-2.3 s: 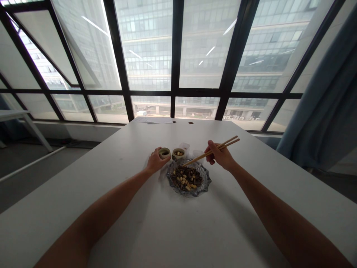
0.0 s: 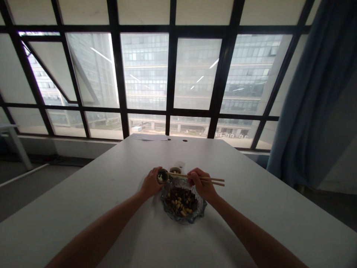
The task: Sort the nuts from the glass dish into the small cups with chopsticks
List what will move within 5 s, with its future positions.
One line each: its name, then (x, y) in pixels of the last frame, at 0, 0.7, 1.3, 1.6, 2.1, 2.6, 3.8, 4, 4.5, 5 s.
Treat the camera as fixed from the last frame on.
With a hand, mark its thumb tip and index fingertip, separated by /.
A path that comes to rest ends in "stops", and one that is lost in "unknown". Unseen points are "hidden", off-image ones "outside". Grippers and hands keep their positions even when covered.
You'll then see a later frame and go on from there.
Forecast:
pair of wooden chopsticks: (196, 178) (193, 179) (212, 189) (208, 196) (207, 208) (209, 207) (203, 181) (203, 182) (208, 178) (205, 180)
left hand: (164, 182)/(163, 169) (164, 180)/(161, 168) (163, 174)/(154, 168) (160, 184)/(152, 175) (166, 197)/(161, 184) (166, 199)/(163, 195) (164, 215)/(166, 199) stops
right hand: (190, 172)/(188, 179) (189, 173)/(186, 181) (205, 181)/(204, 190) (201, 190)/(204, 201) (199, 199)/(205, 211) (201, 196)/(203, 207) (197, 171)/(197, 183) (193, 176)/(198, 187) (201, 169)/(201, 180) (197, 174)/(199, 184)

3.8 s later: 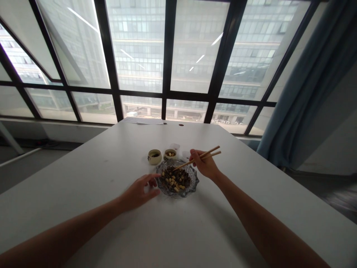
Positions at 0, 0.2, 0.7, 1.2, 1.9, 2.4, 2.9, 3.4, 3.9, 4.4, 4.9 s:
pair of wooden chopsticks: (197, 159) (197, 161) (202, 157) (199, 159) (206, 153) (204, 153) (218, 150) (221, 149) (212, 150) (219, 150) (211, 154)
glass dish of nuts: (177, 179) (177, 179) (177, 179) (177, 179) (175, 180) (174, 180) (170, 179) stops
small dark nut piece: hidden hidden hidden hidden hidden (176, 160) (184, 152) (185, 150) (181, 155) (189, 150) (187, 164)
left hand: (158, 190)/(161, 177) (158, 191)/(161, 177) (157, 192)/(161, 177) (157, 192)/(161, 177) (158, 188)/(159, 186) (159, 189)/(158, 186) (159, 198)/(153, 182) (159, 197)/(148, 185) stops
right hand: (192, 150)/(191, 162) (187, 155)/(192, 165) (195, 149)/(195, 159) (191, 153)/(193, 163) (200, 144)/(199, 155) (203, 142)/(204, 151) (211, 139)/(207, 150) (218, 137)/(212, 149) (210, 139)/(206, 150) (213, 138)/(210, 150) (202, 147)/(202, 157)

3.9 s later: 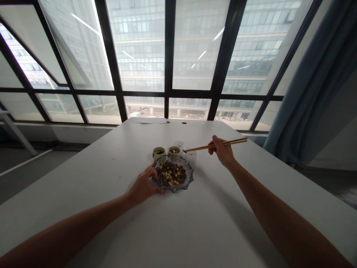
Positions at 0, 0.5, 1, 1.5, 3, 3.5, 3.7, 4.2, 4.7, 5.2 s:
pair of wooden chopsticks: (216, 146) (223, 145) (214, 150) (214, 149) (213, 151) (211, 151) (211, 150) (221, 143) (228, 141) (224, 143)
small dark nut piece: (185, 151) (193, 147) (191, 160) (187, 158) hidden (190, 152) (191, 151) (196, 147) (202, 147) (199, 150)
left hand: (165, 191)/(155, 179) (165, 192)/(155, 179) (165, 192)/(155, 179) (165, 192)/(155, 179) (165, 192)/(155, 179) (165, 191)/(155, 179) (165, 191)/(158, 176) (188, 161)/(186, 149) (189, 159)/(190, 148) (193, 159)/(191, 148)
right hand: (213, 135)/(209, 146) (216, 134)/(213, 146) (206, 142)/(205, 152) (205, 142)/(205, 152) (200, 148)/(204, 159) (199, 145)/(206, 155) (201, 144)/(206, 154) (216, 135)/(212, 145) (224, 131)/(220, 143) (219, 134)/(215, 146)

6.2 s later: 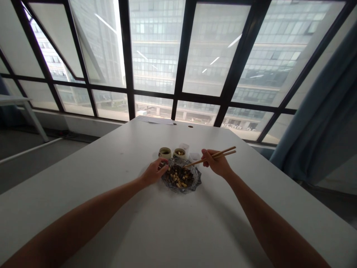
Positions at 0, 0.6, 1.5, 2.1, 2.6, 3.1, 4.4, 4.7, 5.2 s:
pair of wooden chopsticks: (210, 158) (213, 158) (215, 154) (209, 156) (208, 165) (206, 160) (198, 166) stops
right hand: (202, 150)/(202, 161) (202, 151)/(204, 162) (214, 142)/(212, 153) (203, 149)/(200, 155) (195, 160)/(201, 171) (196, 154)/(199, 165) (186, 164)/(193, 173) (184, 166)/(190, 173) (184, 168)/(188, 173)

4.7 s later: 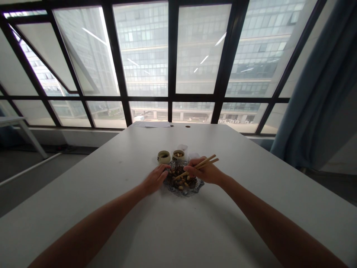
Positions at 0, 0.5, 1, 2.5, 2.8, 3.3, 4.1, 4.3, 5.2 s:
pair of wooden chopsticks: (196, 167) (196, 168) (196, 167) (206, 154) (203, 155) (186, 160) (205, 157) (200, 163) (211, 157)
left hand: (167, 171)/(171, 169) (167, 171)/(171, 169) (167, 171)/(171, 169) (160, 167)/(160, 165) (160, 167)/(160, 164) (161, 167)/(160, 163) (161, 167)/(159, 160) (161, 167)/(161, 158) (166, 169)/(159, 176)
right hand: (183, 168)/(190, 174) (183, 170)/(188, 175) (182, 169)/(189, 175) (206, 145)/(202, 153) (199, 147)/(196, 155) (177, 156)/(180, 161) (193, 152)/(198, 163) (189, 159)/(196, 168) (200, 151)/(204, 163)

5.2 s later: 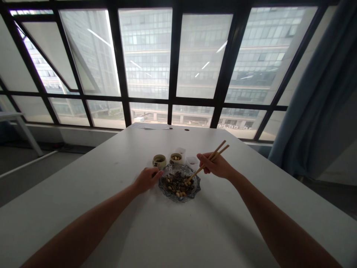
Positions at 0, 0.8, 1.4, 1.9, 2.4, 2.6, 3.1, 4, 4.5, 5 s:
pair of wooden chopsticks: (208, 162) (208, 163) (212, 156) (212, 155) (213, 152) (202, 148) (205, 159) (193, 170) (191, 164) (195, 163)
left hand: (162, 172)/(154, 179) (162, 172)/(154, 179) (162, 172)/(154, 179) (162, 172)/(155, 180) (158, 168)/(159, 160) stops
right hand: (197, 155)/(201, 167) (193, 162)/(202, 172) (205, 146)/(205, 157) (205, 146)/(205, 157) (207, 142)/(204, 150) (196, 142)/(195, 150) (195, 151)/(201, 165) (179, 166)/(187, 176) (180, 161)/(185, 170) (184, 157)/(190, 169)

